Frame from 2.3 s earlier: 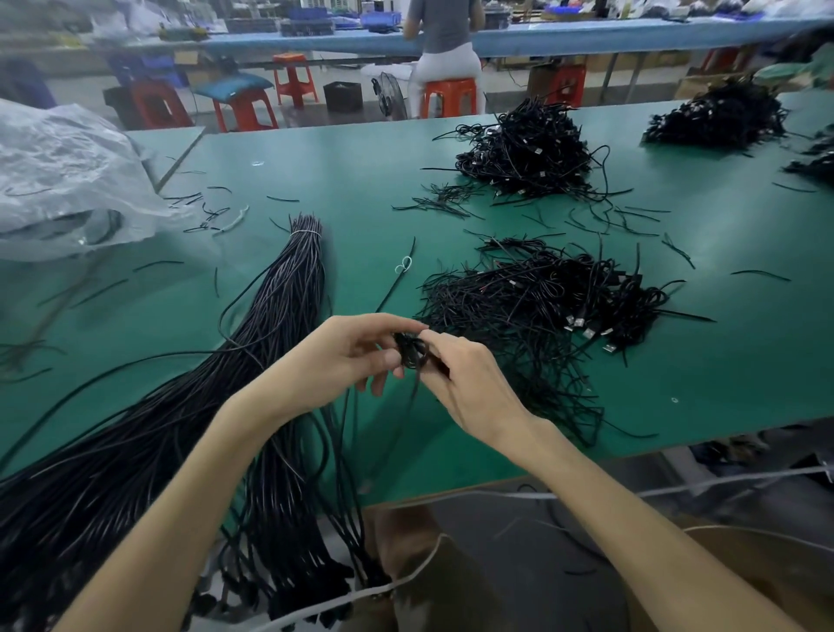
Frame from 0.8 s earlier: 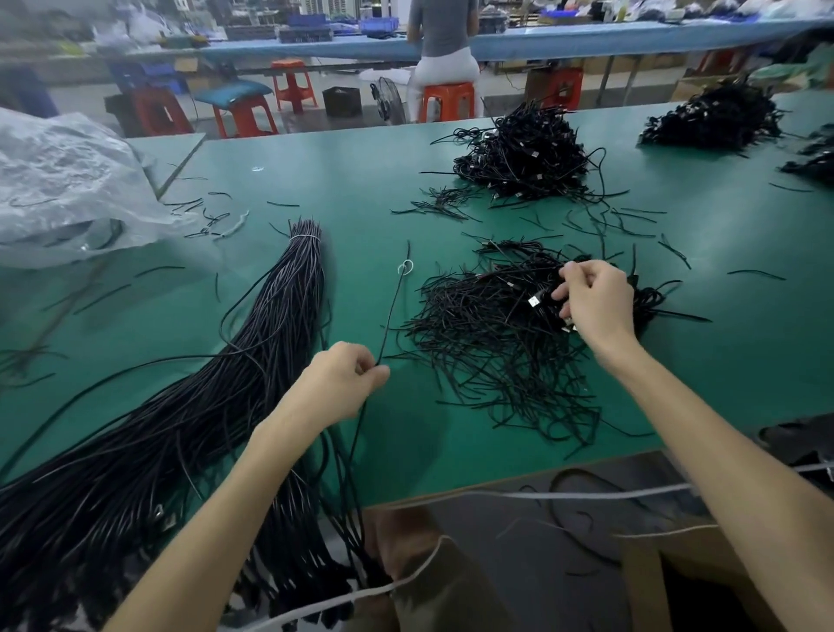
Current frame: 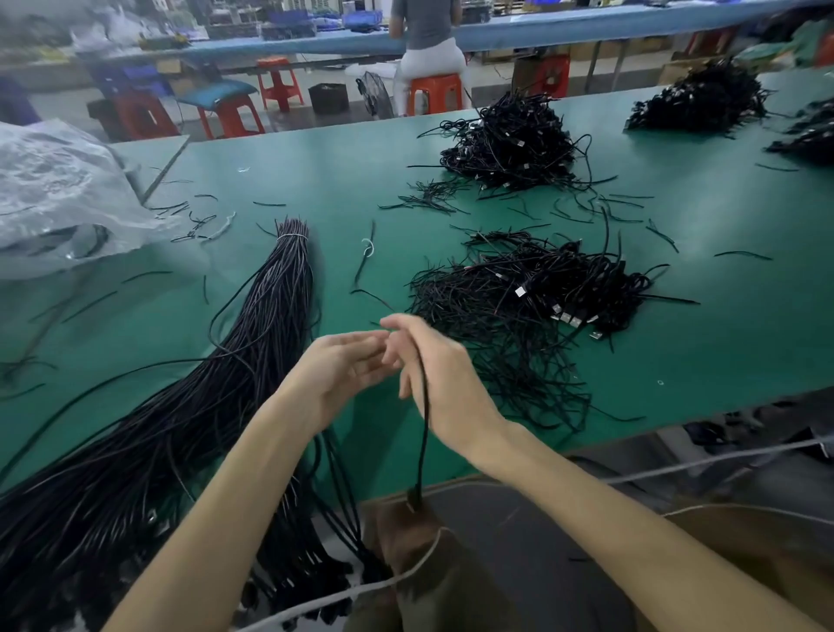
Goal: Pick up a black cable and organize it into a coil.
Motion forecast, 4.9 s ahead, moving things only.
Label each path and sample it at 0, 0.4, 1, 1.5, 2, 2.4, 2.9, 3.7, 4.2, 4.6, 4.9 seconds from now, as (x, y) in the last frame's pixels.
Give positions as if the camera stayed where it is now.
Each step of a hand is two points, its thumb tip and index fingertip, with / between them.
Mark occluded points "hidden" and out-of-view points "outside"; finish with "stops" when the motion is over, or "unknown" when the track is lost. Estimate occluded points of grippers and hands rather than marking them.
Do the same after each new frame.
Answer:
black USB cable: (420, 365) (454, 328) (385, 307) (397, 352) (380, 362) (389, 380) (391, 362) (372, 382) (340, 330) (312, 332) (366, 366)
left hand: (383, 348)/(395, 344) (410, 378)/(432, 386) (317, 314)/(351, 307) (342, 331)/(358, 364) (304, 297)/(314, 295) (307, 293)/(350, 331) (426, 401)/(425, 430) (306, 292)/(320, 355) (338, 329)/(365, 314) (260, 270)/(297, 273) (390, 359)/(385, 424)
right hand: (398, 329)/(382, 327) (450, 285)/(433, 305) (438, 320)/(426, 336) (427, 349)/(424, 358) (415, 374)/(428, 397) (416, 366)/(434, 381) (395, 357)/(410, 358) (373, 320)/(413, 370) (339, 285)/(368, 342) (354, 314)/(382, 363) (365, 306)/(401, 347)

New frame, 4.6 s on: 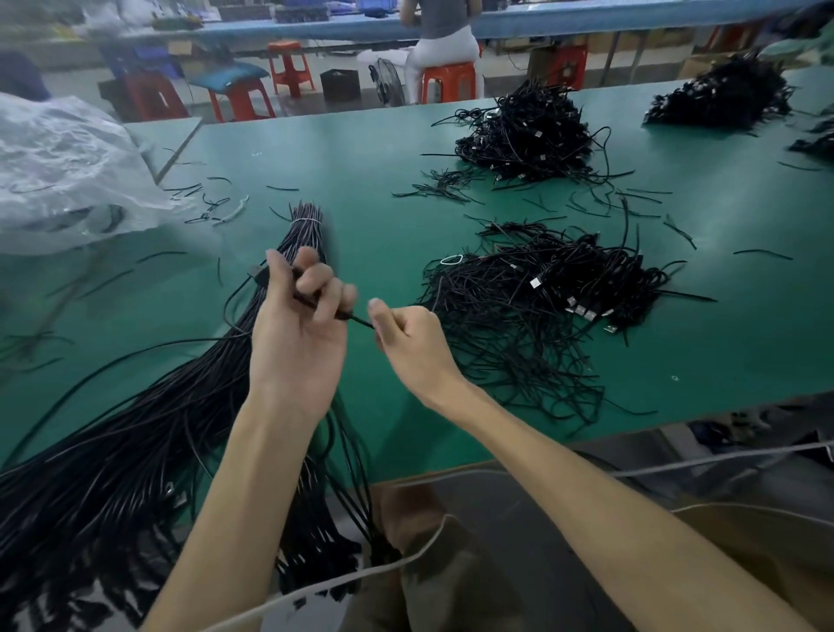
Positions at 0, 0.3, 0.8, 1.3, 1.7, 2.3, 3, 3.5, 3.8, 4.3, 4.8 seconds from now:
black USB cable: (332, 313) (385, 348) (343, 322) (336, 330) (347, 339) (361, 346) (369, 359) (389, 353) (393, 355) (379, 373) (407, 359)
left hand: (283, 249)/(321, 253) (409, 342)/(403, 406) (359, 308)/(396, 314) (326, 300)/(354, 307) (329, 300)/(344, 313) (376, 325)/(393, 339) (392, 344)/(414, 359) (394, 348)/(422, 350) (395, 351)/(394, 358) (374, 346)/(363, 361) (404, 353)/(383, 388)
right hand: (371, 298)/(399, 347) (382, 290)/(418, 332) (362, 283)/(377, 346) (347, 325)/(356, 377) (361, 333)/(377, 351) (367, 368)/(363, 365) (370, 398)/(377, 371) (391, 375)/(382, 341) (394, 373)/(386, 349) (396, 376)/(395, 373) (409, 362)/(409, 347)

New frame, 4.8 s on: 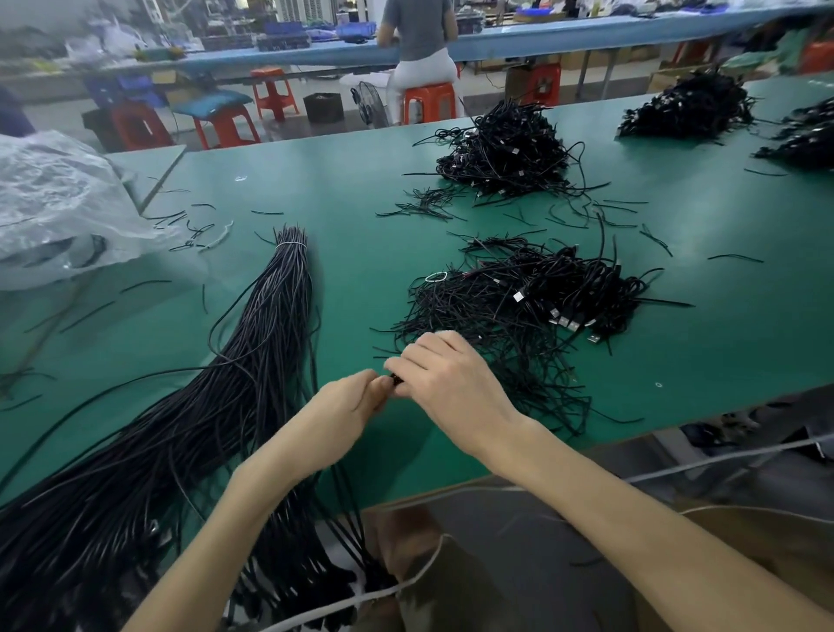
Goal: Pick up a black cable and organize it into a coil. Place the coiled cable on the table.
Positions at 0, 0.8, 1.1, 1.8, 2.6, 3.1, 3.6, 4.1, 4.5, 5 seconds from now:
black USB cable: (394, 381) (362, 347) (362, 347) (362, 347) (370, 348) (372, 364) (370, 369) (365, 371) (361, 365) (360, 363)
left hand: (390, 375)/(370, 411) (352, 349)/(358, 391) (351, 350)/(356, 389) (352, 349)/(352, 392) (357, 347)/(372, 389) (351, 353)/(370, 397) (352, 360)/(374, 404) (348, 359)/(345, 401) (344, 356)/(340, 396) (353, 358)/(369, 344)
right hand: (395, 383)/(395, 368) (477, 327)/(481, 328) (485, 325)/(476, 326) (467, 297)/(464, 297) (375, 360)/(391, 354) (362, 378)/(372, 354) (353, 389)/(352, 366) (362, 389)/(373, 395) (363, 380)/(375, 400) (387, 366)/(373, 366)

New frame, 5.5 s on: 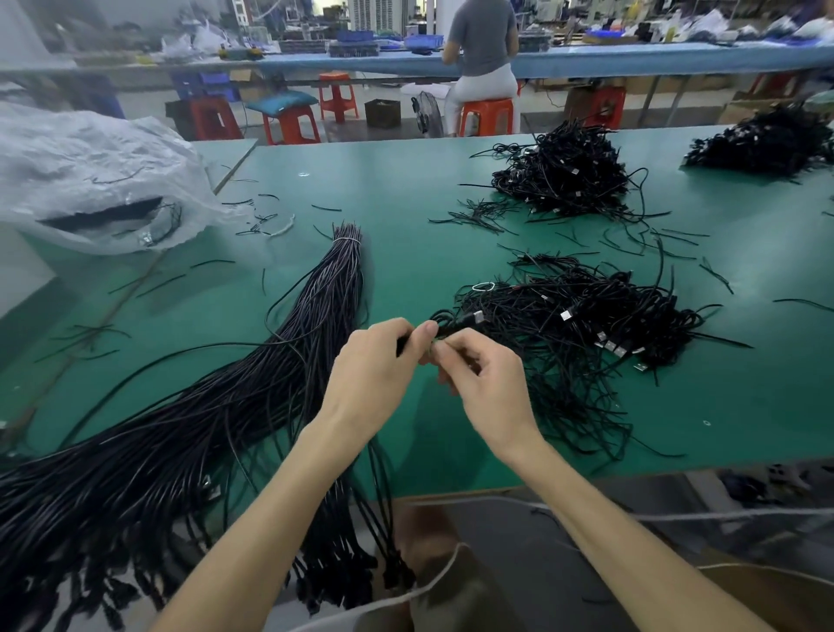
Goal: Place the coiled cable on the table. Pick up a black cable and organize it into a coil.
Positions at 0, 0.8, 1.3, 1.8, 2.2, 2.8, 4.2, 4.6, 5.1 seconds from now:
black USB cable: (437, 331) (440, 367) (447, 379) (583, 292) (582, 305) stops
black USB cable: hidden hidden hidden hidden (404, 355) (444, 376) (398, 395) (395, 394) (404, 358)
left hand: (431, 321)/(420, 363) (448, 346)/(433, 372) (465, 357)/(449, 392) (373, 367)/(346, 372) (406, 347)/(396, 370) (441, 376)/(429, 409) (344, 307)/(355, 322) (331, 286)/(359, 318) (414, 370)/(425, 394)
right hand: (438, 345)/(427, 359) (454, 360)/(466, 376) (466, 367)/(481, 378) (599, 260)/(586, 276) (572, 266)/(585, 258) (447, 335)/(446, 350) (446, 375)/(463, 330) (407, 419)/(410, 440) (407, 336)/(438, 375)

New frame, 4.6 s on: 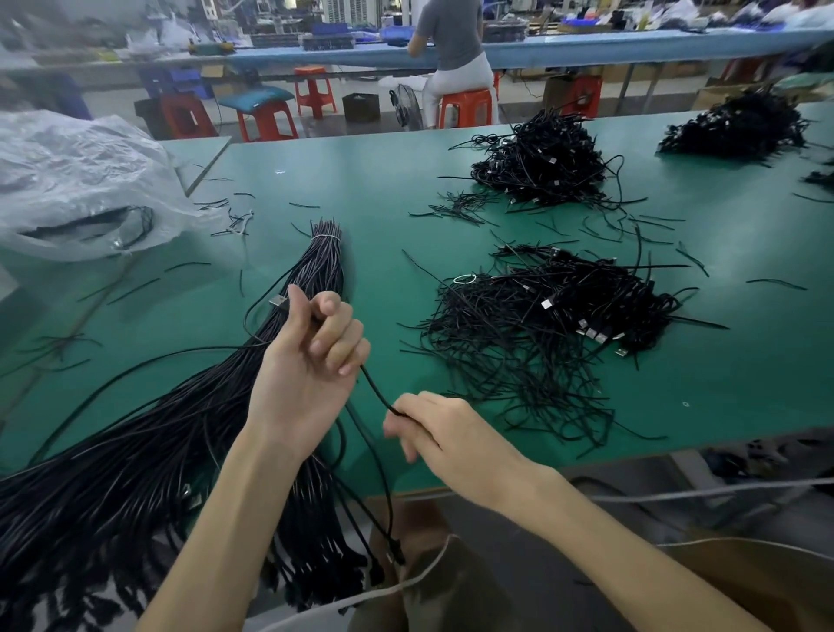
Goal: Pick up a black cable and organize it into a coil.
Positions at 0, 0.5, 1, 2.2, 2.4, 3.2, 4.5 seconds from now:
black USB cable: (377, 391) (385, 354) (343, 340) (353, 355) (351, 340) (346, 339) (381, 343)
left hand: (305, 285)/(335, 316) (396, 366)/(408, 390) (309, 294)/(355, 281) (306, 299)/(326, 317) (367, 326)/(365, 386) (317, 301)/(365, 293) (375, 355)/(394, 364)
right hand: (390, 416)/(395, 437) (386, 332)/(420, 370) (385, 344)/(417, 400) (389, 338)/(428, 390) (423, 309)/(456, 361) (378, 337)/(406, 401) (367, 378)/(374, 341)

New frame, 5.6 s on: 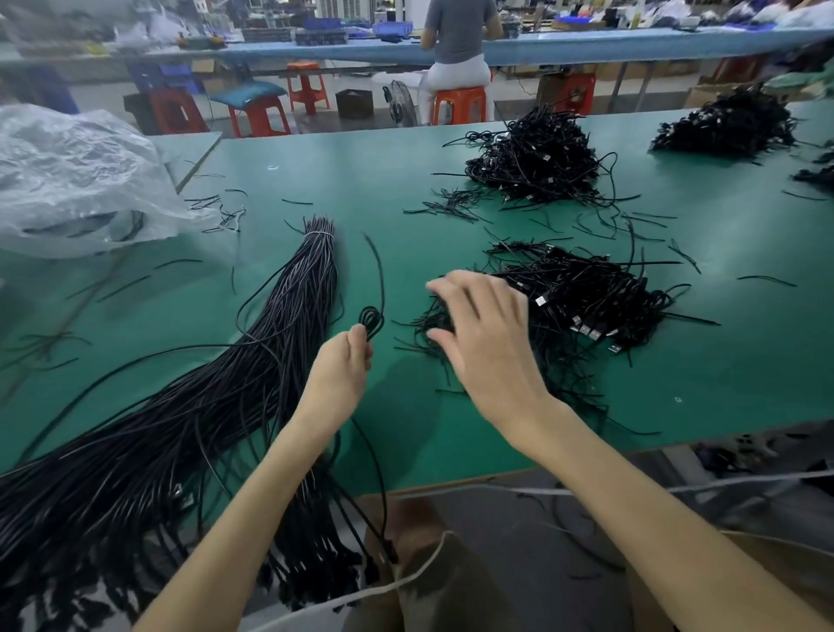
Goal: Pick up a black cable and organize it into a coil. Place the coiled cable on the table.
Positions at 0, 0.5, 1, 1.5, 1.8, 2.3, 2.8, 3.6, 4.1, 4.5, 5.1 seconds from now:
black USB cable: (370, 322) (370, 334) (372, 334) (376, 333) (378, 335) (383, 336) (389, 339) (384, 349) (378, 349) (388, 360) (392, 354)
black twist tie: hidden hidden hidden (400, 304) (372, 345) (383, 345) hidden hidden hidden hidden hidden
left hand: (359, 326)/(362, 360) (360, 338)/(367, 369) (361, 338)/(366, 371) (366, 337)/(373, 370) (364, 335)/(379, 368) (369, 334)/(382, 370) (377, 341)/(375, 375) (373, 344)/(375, 383) (366, 350)/(358, 378) (373, 343)/(388, 384) (379, 361)/(404, 316)
right hand: (433, 335)/(436, 288) (451, 341)/(454, 343) (456, 299)/(455, 303) (436, 300)/(433, 296) (405, 343)/(401, 342) (404, 343)/(402, 346) (391, 332)/(395, 313) (372, 372)/(387, 353) (382, 367)/(389, 367) (402, 352)/(411, 359) (407, 348)/(413, 357)

